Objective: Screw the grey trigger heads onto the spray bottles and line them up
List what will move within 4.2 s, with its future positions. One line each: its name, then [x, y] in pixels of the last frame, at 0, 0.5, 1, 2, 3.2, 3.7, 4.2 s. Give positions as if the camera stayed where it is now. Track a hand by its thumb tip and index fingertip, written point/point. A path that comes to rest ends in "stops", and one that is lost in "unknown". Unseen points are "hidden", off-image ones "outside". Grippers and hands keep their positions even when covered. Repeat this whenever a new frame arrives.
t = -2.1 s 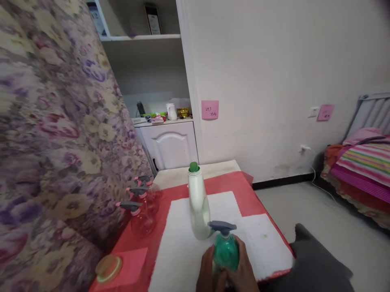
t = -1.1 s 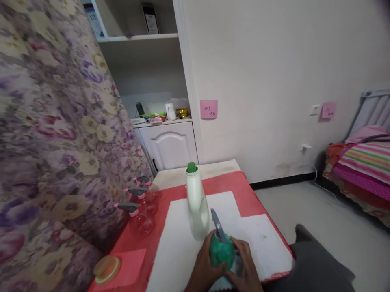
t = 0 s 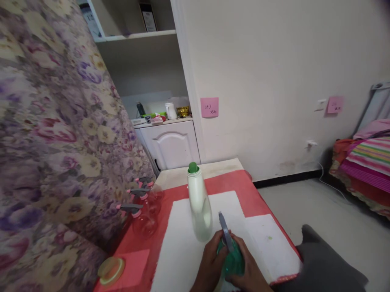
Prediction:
grey trigger head with pale green collar: [225, 232] [225, 232] [225, 232] [226, 235] [227, 234] [220, 228] [207, 222]
left hand: [229, 245]/[230, 233] [229, 245]/[229, 235] [228, 244]/[227, 233] [231, 246]/[229, 238] [233, 246]/[229, 239] [224, 239]/[222, 226] [213, 233]/[211, 219]

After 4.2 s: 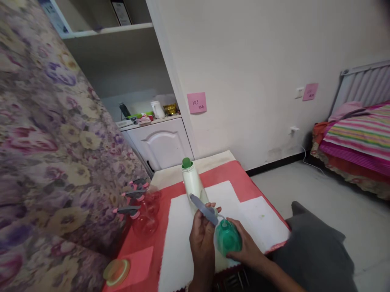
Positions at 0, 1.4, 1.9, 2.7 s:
green translucent spray bottle: [228, 238] [236, 245] [231, 242] [230, 241]
grey trigger head with pale green collar: [205, 210] [233, 229] [184, 235] [180, 239]
left hand: [211, 218]/[208, 207] [222, 246]/[227, 226] [173, 254]/[182, 242] [173, 250]/[175, 240]

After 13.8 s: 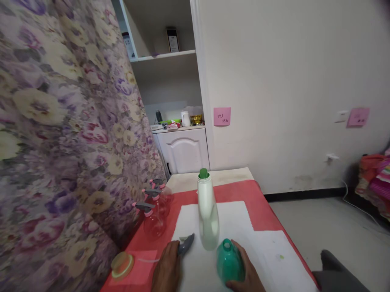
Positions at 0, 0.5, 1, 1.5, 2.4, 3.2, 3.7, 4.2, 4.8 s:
grey trigger head with pale green collar: hidden [173, 234] [202, 228] [222, 232] [227, 235] stops

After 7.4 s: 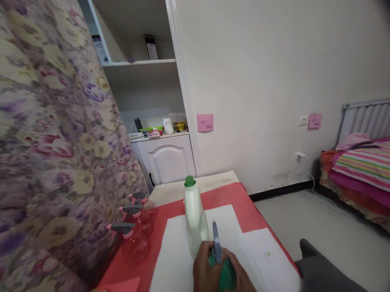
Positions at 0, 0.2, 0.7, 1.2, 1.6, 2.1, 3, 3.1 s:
green translucent spray bottle: [226, 273] [225, 273] [226, 277] [224, 279] stops
left hand: [222, 255]/[218, 251] [222, 253]/[218, 250] [222, 254]/[219, 254] [219, 261]/[217, 249] [217, 262]/[214, 243] stops
right hand: outside/[221, 250] outside/[220, 250] outside/[222, 249] [224, 263]/[216, 249] stops

